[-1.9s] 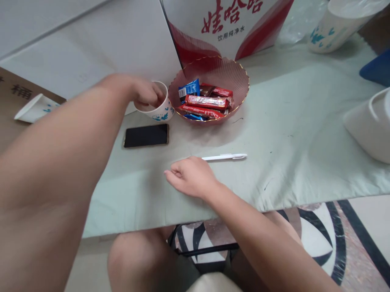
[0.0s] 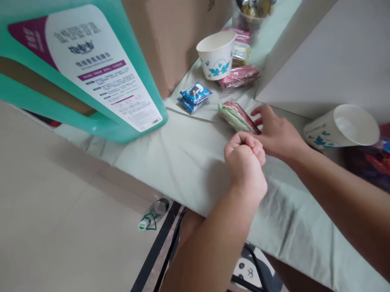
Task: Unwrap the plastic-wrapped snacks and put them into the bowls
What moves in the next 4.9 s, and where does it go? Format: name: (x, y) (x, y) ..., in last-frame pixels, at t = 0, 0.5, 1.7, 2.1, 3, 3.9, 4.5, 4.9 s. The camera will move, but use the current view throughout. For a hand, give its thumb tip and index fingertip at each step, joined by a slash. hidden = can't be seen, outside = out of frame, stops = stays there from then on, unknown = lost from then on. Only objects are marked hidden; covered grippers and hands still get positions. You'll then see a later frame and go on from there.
bunch of green and red snack bars: (238, 118) outside outside outside (349, 186) (366, 219) (364, 209) (350, 207)
clear plastic wrap: (238, 118) outside outside outside (348, 184) (364, 216) (364, 209) (349, 206)
left hand: (260, 151)/(246, 148) outside/(375, 195) (388, 211)/(366, 194) outside (348, 174)/(329, 148) (331, 182)/(324, 187) (304, 160)/(302, 162) (320, 176)/(314, 171)
right hand: (241, 135)/(250, 119) outside/(344, 209) outside (368, 228)/(373, 252) (348, 228)/(334, 221) (363, 231)/(354, 233) outside (362, 225)/(353, 216)

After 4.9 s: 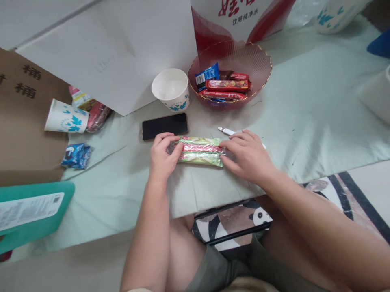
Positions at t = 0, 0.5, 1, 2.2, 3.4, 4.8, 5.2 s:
clear plastic wrap: (199, 152) (207, 148) (206, 147) (201, 156) (200, 152) (194, 155) (194, 155)
left hand: (181, 143)/(180, 141) (192, 152)/(190, 149) (182, 149)/(182, 152) (179, 149)/(176, 136) (179, 144)/(181, 149) (180, 144)/(177, 151) (184, 144)/(184, 148)
right hand: (221, 154)/(220, 150) (237, 144)/(234, 150) (233, 148)/(231, 155) (218, 153)/(211, 156) (214, 161)/(206, 161) (213, 165)/(203, 161) (213, 166)/(203, 162)

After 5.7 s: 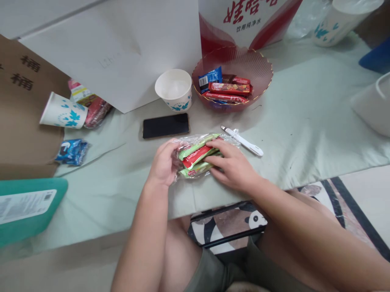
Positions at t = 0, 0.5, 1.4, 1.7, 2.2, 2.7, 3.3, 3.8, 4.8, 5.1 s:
bunch of green and red snack bars: (199, 156) (198, 155) (214, 162) (229, 140) (233, 143) (223, 153) (234, 134) (233, 141) (308, 109) (253, 24)
clear plastic wrap: (195, 156) (192, 159) (192, 164) (200, 153) (206, 146) (202, 142) (223, 118) (201, 134) (182, 137) (174, 141)
left hand: (182, 142)/(179, 150) (191, 147)/(183, 147) (191, 142)/(192, 146) (189, 133)/(194, 139) (181, 128)/(183, 139) (170, 131)/(181, 137) (241, 151)/(228, 134) (187, 132)/(189, 138) (159, 141)/(159, 151) (151, 143)/(151, 153)
right hand: (212, 165)/(204, 162) (212, 165)/(206, 159) (205, 164)/(204, 142) (215, 149)/(202, 143) (211, 145)/(211, 144) (191, 162)/(198, 146) (210, 143)/(219, 134) (220, 144)/(228, 137) (311, 102)/(296, 99) (226, 73)/(240, 30)

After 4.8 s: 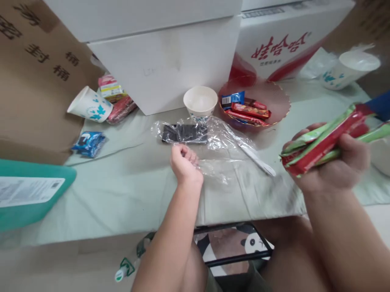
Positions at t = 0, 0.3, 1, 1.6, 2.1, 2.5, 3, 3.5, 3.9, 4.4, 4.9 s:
bunch of green and red snack bars: (329, 140) (286, 65) (249, 106) stops
clear plastic wrap: (207, 146) (200, 148) (205, 154) (199, 173) (216, 165) (224, 164) (225, 164) (217, 160) (220, 161) (221, 157) (222, 163)
left hand: (184, 146)/(184, 155) (177, 147)/(176, 156) (188, 142)/(181, 158) (177, 154)/(173, 166) (191, 158)/(178, 142) (200, 184)/(190, 150) (212, 203)/(214, 187) (182, 170)/(181, 172) (179, 165)/(176, 165) (182, 166)/(178, 167) (184, 165)/(181, 167)
right hand: (336, 135)/(321, 130) (256, 97)/(274, 67) (237, 159)/(246, 137) (222, 181)/(223, 159) (252, 151)/(246, 151) (253, 153)/(253, 143) (252, 152)/(252, 143) (256, 151)/(253, 138) (233, 176)/(240, 157) (240, 175)/(248, 153) (254, 163)/(247, 159)

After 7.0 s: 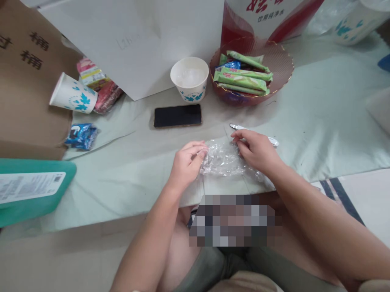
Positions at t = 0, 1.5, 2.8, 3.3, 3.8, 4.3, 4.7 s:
clear plastic wrap: (222, 159) (221, 161) (219, 172) (219, 173) (219, 175) (219, 174) (218, 170)
left hand: (205, 149)/(210, 153) (198, 146)/(201, 151) (212, 154)/(213, 162) (214, 155)/(213, 165) (216, 157)/(214, 164) (214, 156)/(213, 165) (210, 152)/(210, 161)
right hand: (240, 143)/(230, 138) (241, 139)/(235, 130) (225, 159)/(216, 152) (224, 159)/(216, 154) (223, 160)/(216, 158) (223, 160)/(216, 158) (223, 159)/(218, 155)

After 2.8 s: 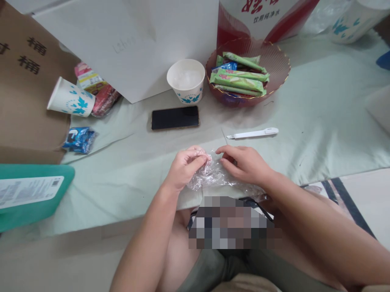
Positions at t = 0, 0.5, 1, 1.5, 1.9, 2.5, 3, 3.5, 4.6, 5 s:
clear plastic wrap: (216, 174) (216, 175) (216, 177) (216, 177) (216, 172) (209, 162) (198, 151) (203, 140) (203, 138) (208, 140)
left hand: (209, 157)/(210, 165) (211, 158)/(210, 167) (213, 159)/(212, 167) (211, 158)/(211, 167) (207, 155)/(207, 164) (190, 146)/(192, 150) (164, 135)/(165, 137) (181, 140)/(178, 132) (176, 145)/(172, 128) (197, 152)/(195, 140)
right hand: (223, 161)/(214, 154) (222, 161)/(214, 156) (221, 162)/(214, 160) (220, 162)/(214, 160) (221, 160)/(216, 157) (220, 159)/(219, 155) (234, 144)/(232, 143) (215, 170)/(204, 158) (230, 148)/(222, 147) (232, 147)/(226, 148)

